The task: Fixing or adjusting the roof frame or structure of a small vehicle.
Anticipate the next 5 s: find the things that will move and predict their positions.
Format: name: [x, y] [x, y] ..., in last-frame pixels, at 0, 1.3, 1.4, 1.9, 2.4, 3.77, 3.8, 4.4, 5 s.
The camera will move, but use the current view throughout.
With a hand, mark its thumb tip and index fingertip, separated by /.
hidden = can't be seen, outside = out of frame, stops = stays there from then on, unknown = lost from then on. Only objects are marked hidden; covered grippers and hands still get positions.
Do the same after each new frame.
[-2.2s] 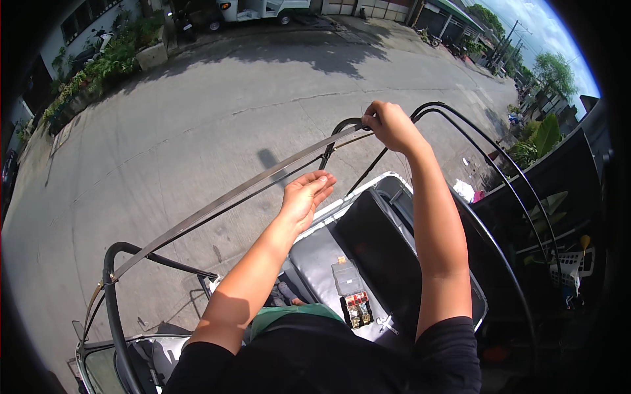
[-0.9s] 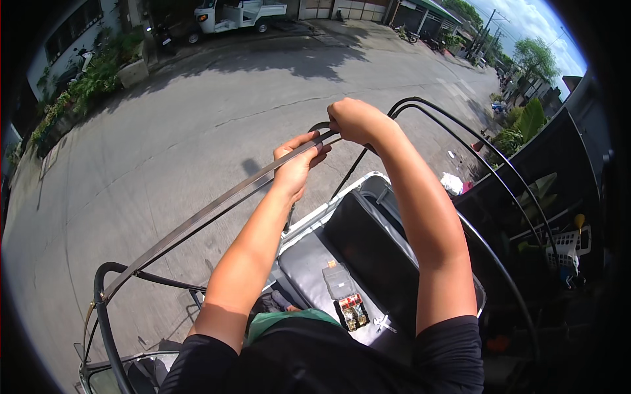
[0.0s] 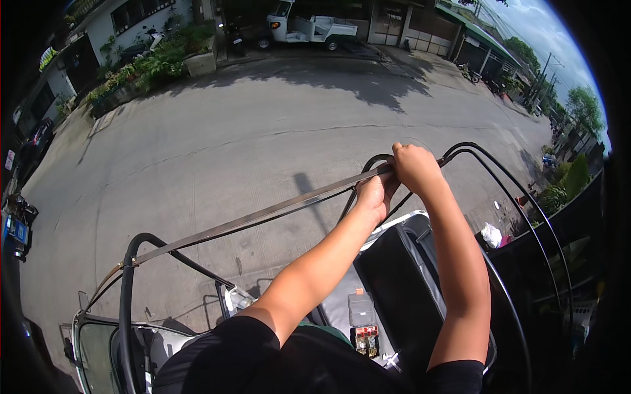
left hand: [391, 168]/[391, 162] [398, 163]/[401, 165] [398, 164]/[401, 165] [395, 173]/[400, 170] [372, 162]/[376, 164] [388, 171]/[391, 161] stops
right hand: [397, 160]/[402, 157] [401, 153]/[405, 161] [401, 153]/[404, 161] [402, 160]/[405, 162] [385, 171]/[388, 163] [345, 262]/[345, 260] [338, 278]/[338, 275] [384, 189]/[383, 184] [389, 172]/[389, 167]

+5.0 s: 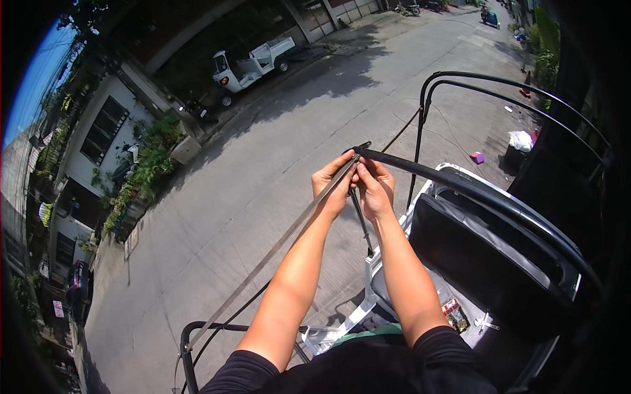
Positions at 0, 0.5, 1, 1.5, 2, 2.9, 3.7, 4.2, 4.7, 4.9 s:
left hand: [355, 164]/[353, 151] [353, 167]/[352, 152] [353, 170]/[353, 152] [354, 170]/[354, 154] [354, 169]/[353, 152] [359, 166]/[361, 153] [360, 165]/[359, 150] [340, 210]/[324, 189] [338, 215]/[320, 186] [348, 206]/[325, 174]
right hand: [360, 164]/[358, 159] [358, 165]/[356, 160] [356, 165]/[357, 158] [362, 161]/[350, 162] [362, 168]/[351, 169] [371, 154]/[362, 156] [377, 145]/[359, 148] [416, 314]/[417, 317] unknown

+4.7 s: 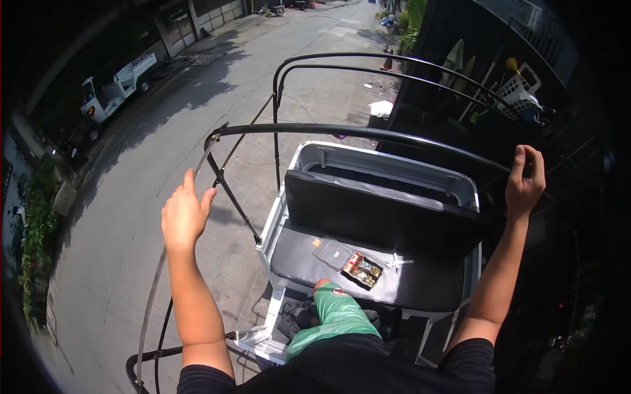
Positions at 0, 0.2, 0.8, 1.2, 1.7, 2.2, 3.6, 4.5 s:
left hand: [212, 191]/[191, 172] [218, 177]/[194, 155] [369, 92]/[346, 103] [348, 98]/[319, 111] [369, 103]/[337, 117] [351, 99]/[317, 109] [430, 77]/[414, 67] [460, 122]/[451, 105]
right hand: [520, 146]/[521, 148] [510, 127]/[512, 134] [526, 151]/[524, 160] [526, 163]/[526, 169] [520, 165]/[521, 165] [522, 166]/[523, 163] [552, 162]/[544, 183] [483, 130]/[482, 121]

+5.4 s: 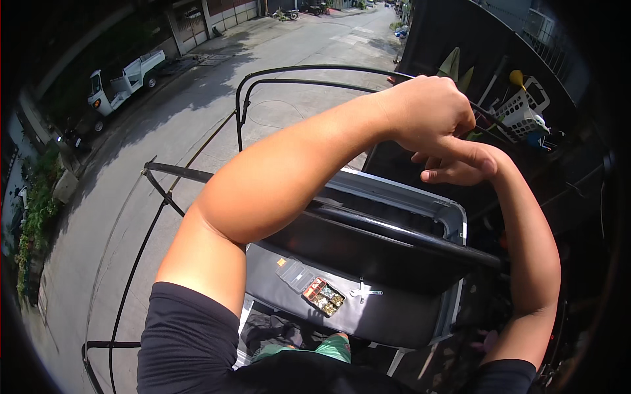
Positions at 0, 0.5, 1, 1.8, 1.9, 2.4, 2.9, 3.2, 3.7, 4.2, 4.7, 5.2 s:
left hand: [476, 167]/[440, 136] [416, 153]/[405, 127] [413, 146]/[405, 114] [425, 146]/[418, 120] [422, 145]/[415, 121] [417, 153]/[408, 131] [419, 152]/[410, 130] [418, 154]/[410, 130] [419, 156]/[412, 133] stops
right hand: [424, 179]/[423, 162] [419, 180]/[428, 174] [417, 173]/[423, 147] [425, 178]/[422, 150] [425, 180]/[417, 148] [425, 183]/[418, 151] [429, 185]/[411, 146] [428, 187]/[413, 155] [429, 191]/[413, 159] [426, 190]/[413, 162] [421, 185]/[431, 175] [422, 187]/[412, 159]

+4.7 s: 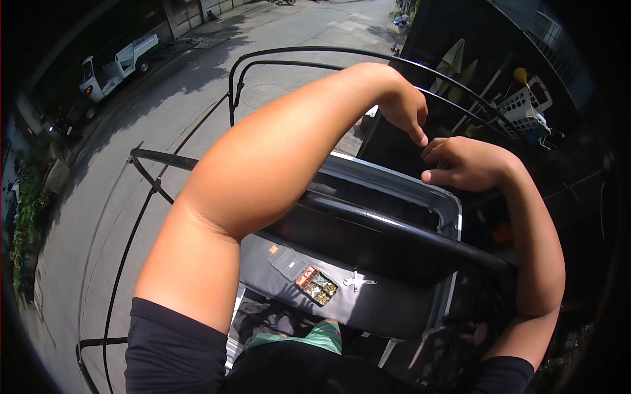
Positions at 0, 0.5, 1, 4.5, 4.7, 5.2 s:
silver adjustable wrench: [357, 281] [357, 281] hidden [320, 326] [313, 327] [332, 343]
slim offset ring wrench: [365, 282] [365, 282] hidden [344, 321] [322, 326] [320, 355]
right hand: [428, 179]/[437, 169] [429, 181]/[419, 150] [451, 146]/[439, 119] [326, 329]/[322, 330] [315, 334]/[311, 337] [338, 350]/[343, 349]

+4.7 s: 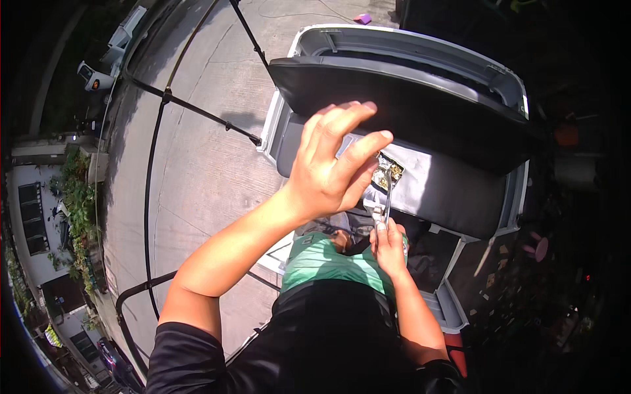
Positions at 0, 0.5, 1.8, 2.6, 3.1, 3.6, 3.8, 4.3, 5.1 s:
silver adjustable wrench: [378, 215] [399, 243] [252, 256] [148, 300] [144, 300] [141, 295] [139, 291] [166, 289] [135, 296]
slim offset ring wrench: [387, 199] [402, 228] [284, 198] [224, 227] [111, 278] [143, 278] [144, 271] [174, 267] [137, 280]
left hand: [360, 164]/[366, 141] [369, 263]/[366, 261] [220, 245]/[228, 240] [134, 306]/[128, 306] [128, 306]/[125, 302] [132, 306]/[130, 301] [137, 315]/[135, 303] [153, 305]/[154, 298] [129, 306]/[128, 300]
right hand: [380, 223]/[376, 228] [409, 247]/[415, 245] [298, 211]/[290, 197] [219, 236]/[226, 236] [122, 289]/[116, 292] [145, 290]/[148, 285] [147, 288]/[153, 287] [177, 279]/[179, 277] [138, 292]/[146, 293]

